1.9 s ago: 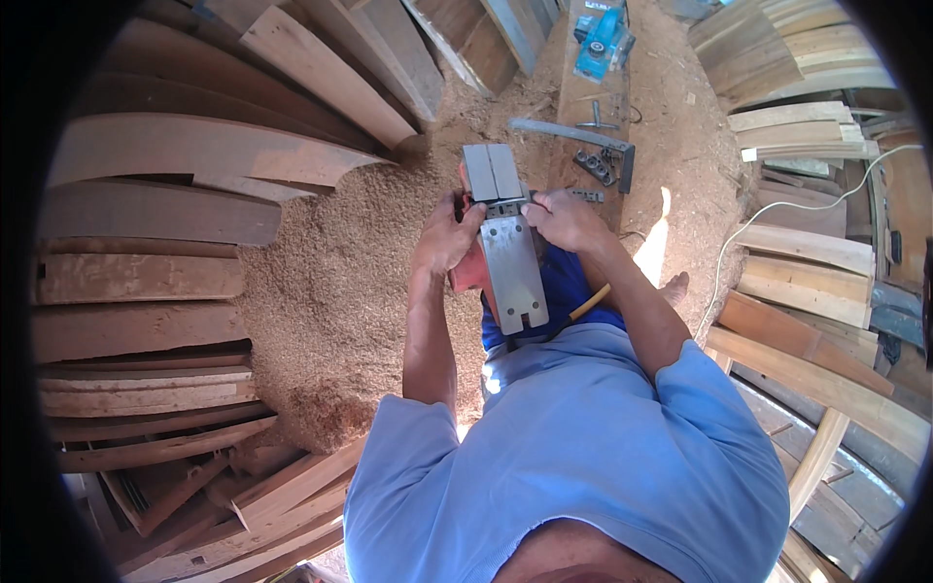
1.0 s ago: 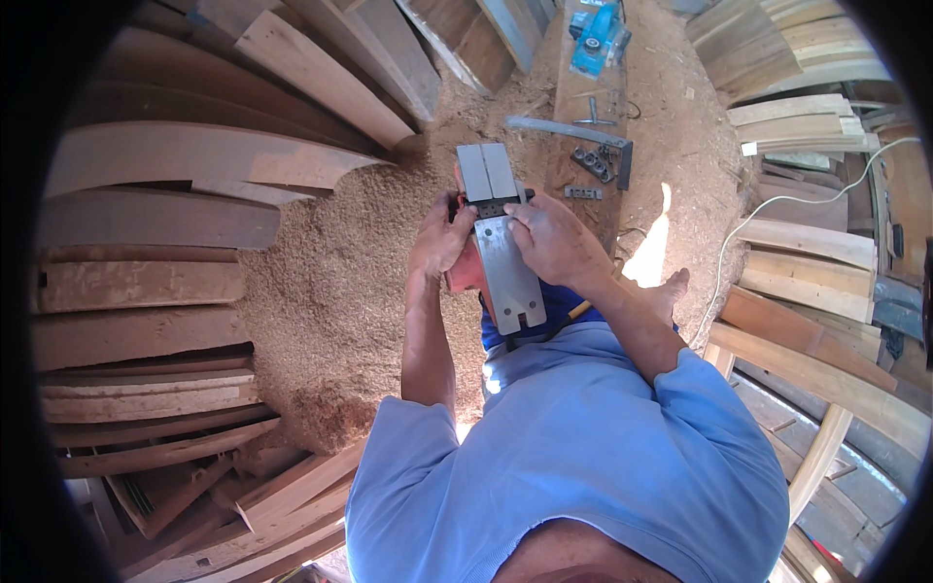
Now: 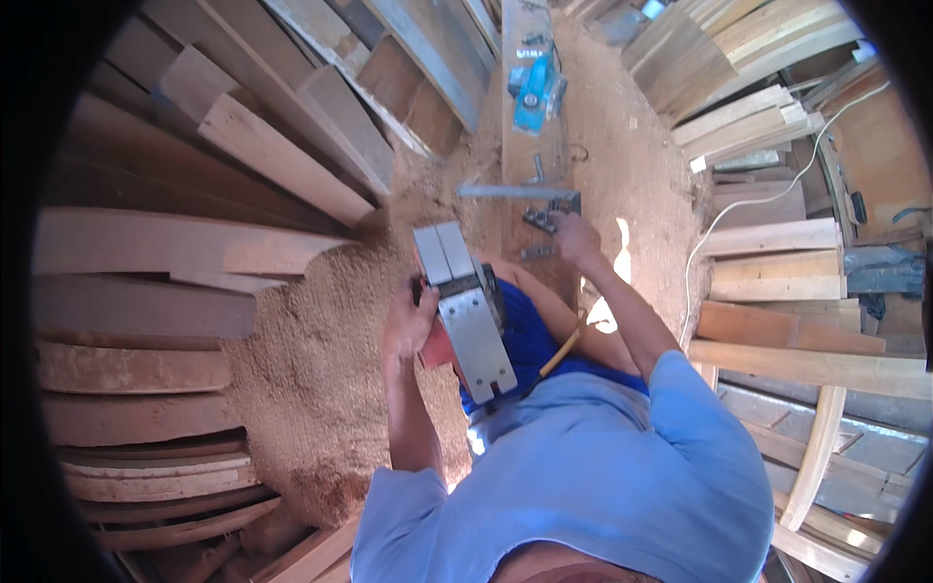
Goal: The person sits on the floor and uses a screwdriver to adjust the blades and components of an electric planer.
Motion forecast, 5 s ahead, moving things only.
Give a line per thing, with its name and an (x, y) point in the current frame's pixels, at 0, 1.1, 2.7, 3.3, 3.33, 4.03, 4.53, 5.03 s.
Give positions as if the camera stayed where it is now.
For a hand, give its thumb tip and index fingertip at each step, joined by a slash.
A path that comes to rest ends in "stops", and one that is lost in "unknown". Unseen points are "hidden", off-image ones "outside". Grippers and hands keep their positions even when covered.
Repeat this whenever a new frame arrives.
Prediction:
red electric planer with silver sole: (462, 312) (463, 303) (490, 286) (488, 289) (482, 291) (485, 288) (480, 289) (473, 291)
metal blade clamp plate with three holes: (541, 220) (588, 255) (586, 294) (595, 298) (595, 294) (619, 345) (581, 300) (502, 328)
left hand: (433, 290)/(426, 283) (441, 272)/(428, 269) (464, 257)/(448, 250) (461, 258)/(445, 251) (460, 259)/(444, 252) (462, 258)/(447, 246) (459, 257)/(445, 250) (452, 261)/(441, 248)
right hand: (555, 232)/(551, 218) (594, 238)/(589, 230) (594, 300)/(596, 291) (604, 298)/(605, 298) (607, 296)/(607, 296) (624, 351)/(636, 346) (593, 300)/(590, 296) (528, 324)/(524, 324)

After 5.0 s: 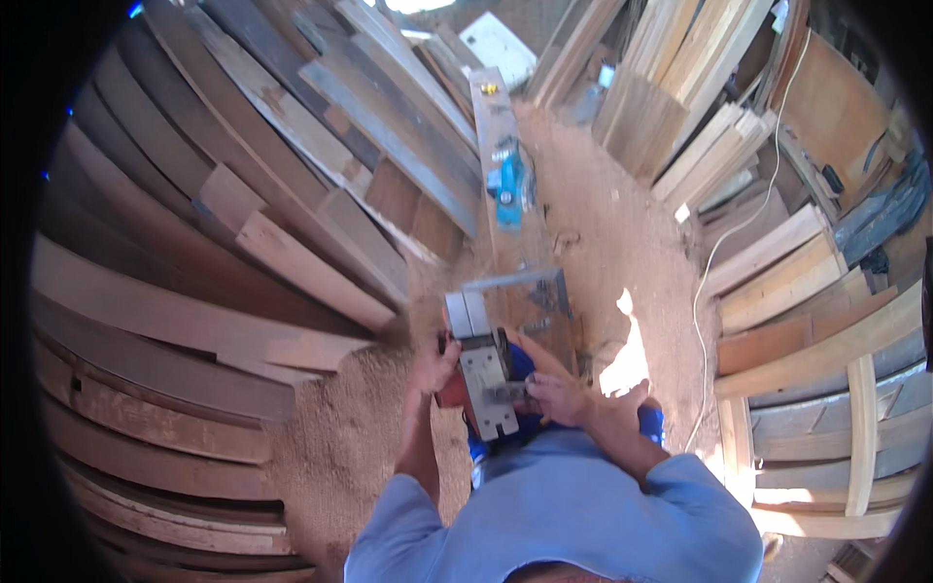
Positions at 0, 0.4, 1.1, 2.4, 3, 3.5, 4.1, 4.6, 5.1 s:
metal blade clamp plate with three holes: (507, 392) (517, 401) (485, 380) (491, 368) (504, 369) (490, 374) (484, 365) (486, 369) (489, 375)
left hand: (458, 342)/(449, 334) (466, 355)/(454, 341) (459, 358)/(451, 344) (453, 346)/(452, 344) (433, 339)/(437, 329) (459, 356)/(441, 330) (457, 354)/(440, 331) (434, 340)/(425, 325) (456, 360)/(433, 327)
right hand: (530, 386)/(527, 387) (535, 393)/(534, 398) (503, 379)/(509, 375) (513, 360)/(511, 363) (501, 363)/(497, 346) (487, 363)/(497, 358) (481, 366)/(488, 364) (482, 370)/(503, 357) (494, 379)/(504, 372)

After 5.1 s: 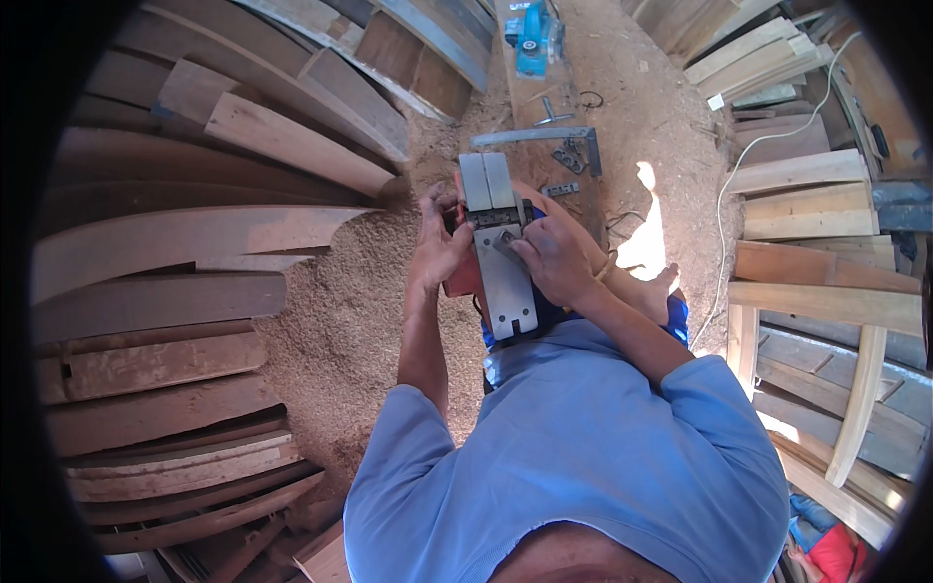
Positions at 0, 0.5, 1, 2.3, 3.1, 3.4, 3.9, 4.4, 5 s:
metal blade clamp plate with three holes: (510, 245) (511, 247) (500, 223) (487, 221) (486, 221) (486, 221) (485, 221) (482, 219) (478, 216)
left hand: (469, 225)/(441, 186) (471, 222)/(444, 187) (455, 207)/(441, 185) (452, 228)/(465, 204) (416, 244)/(414, 225) (448, 254)/(464, 230) (449, 214)/(441, 196) (446, 198)/(443, 188) (447, 198)/(444, 187)
right hand: (517, 249)/(529, 241) (527, 268)/(526, 247) (523, 231)/(519, 220) (515, 231)/(501, 220) (514, 229)/(501, 220) (513, 232)/(500, 221) (513, 230)/(500, 220) (509, 226)/(495, 216) (504, 219)/(495, 215)

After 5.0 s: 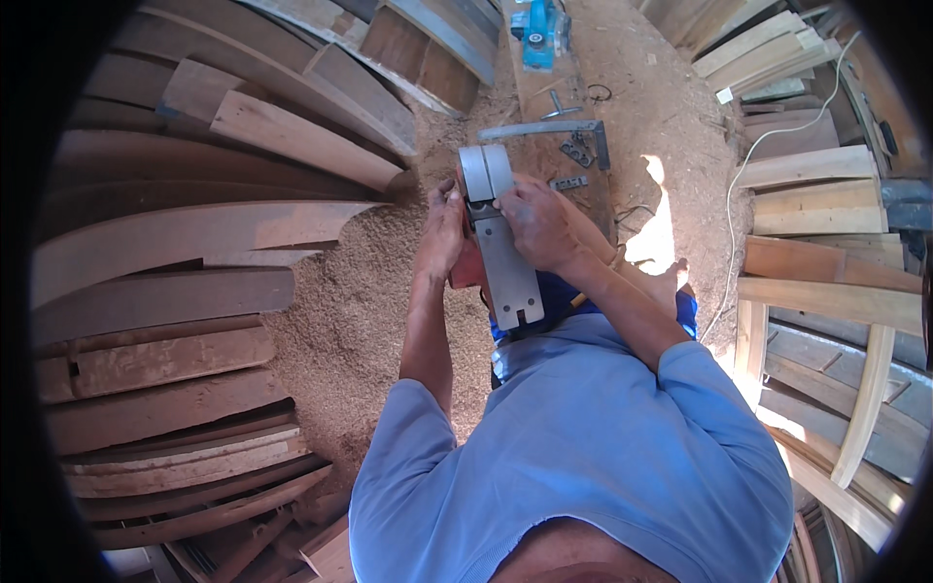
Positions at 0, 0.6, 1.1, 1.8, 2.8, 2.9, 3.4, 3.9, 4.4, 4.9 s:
metal blade clamp plate with three holes: (485, 210) (491, 209) (491, 208) (500, 213) (503, 211) (505, 210) (500, 207) (499, 209) (508, 208) (489, 211)
small metal bolt: hidden hidden hidden hidden (580, 159) (570, 170) (521, 201) hidden hidden hidden
left hand: (453, 192)/(451, 181) (480, 207)/(466, 205) (474, 208)/(462, 200) (480, 212)/(466, 200) (484, 210)/(468, 206) (485, 208)/(469, 204) (485, 207)/(465, 201) (485, 208)/(468, 207) (496, 208)/(476, 194) (477, 215)/(472, 199)
right hand: (511, 213)/(502, 209) (511, 218)/(506, 213) (640, 216)/(648, 211) (601, 176)/(607, 170) (584, 156)/(590, 158) (574, 170)/(576, 169) (531, 209)/(526, 202) (522, 210)/(521, 205) (529, 205)/(532, 205) (520, 209)/(523, 204)

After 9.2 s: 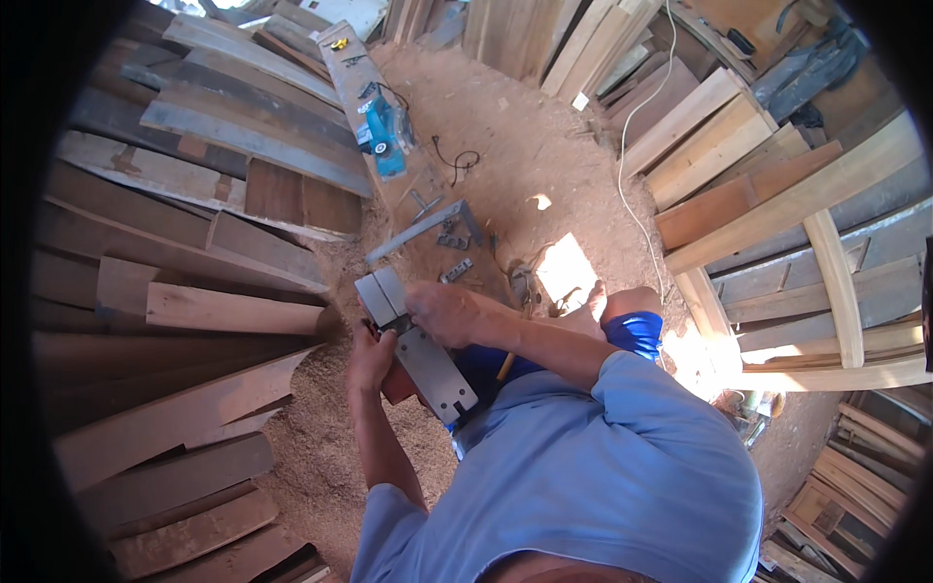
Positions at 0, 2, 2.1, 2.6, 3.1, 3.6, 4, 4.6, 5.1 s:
metal blade clamp plate with three holes: (398, 325) (399, 325) (399, 326) (407, 327) (415, 330) (412, 325) (418, 317) (409, 320) hidden
small metal bolt: hidden hidden hidden hidden hidden (473, 241) (433, 303) (412, 317) hidden
right hand: (412, 321)/(416, 314) (413, 321)/(416, 308) (412, 320)/(412, 308) (448, 248)/(445, 245) (465, 219)/(466, 219) (475, 245)/(475, 238) (442, 301)/(437, 295) (422, 321)/(417, 315) (414, 324)/(420, 313)

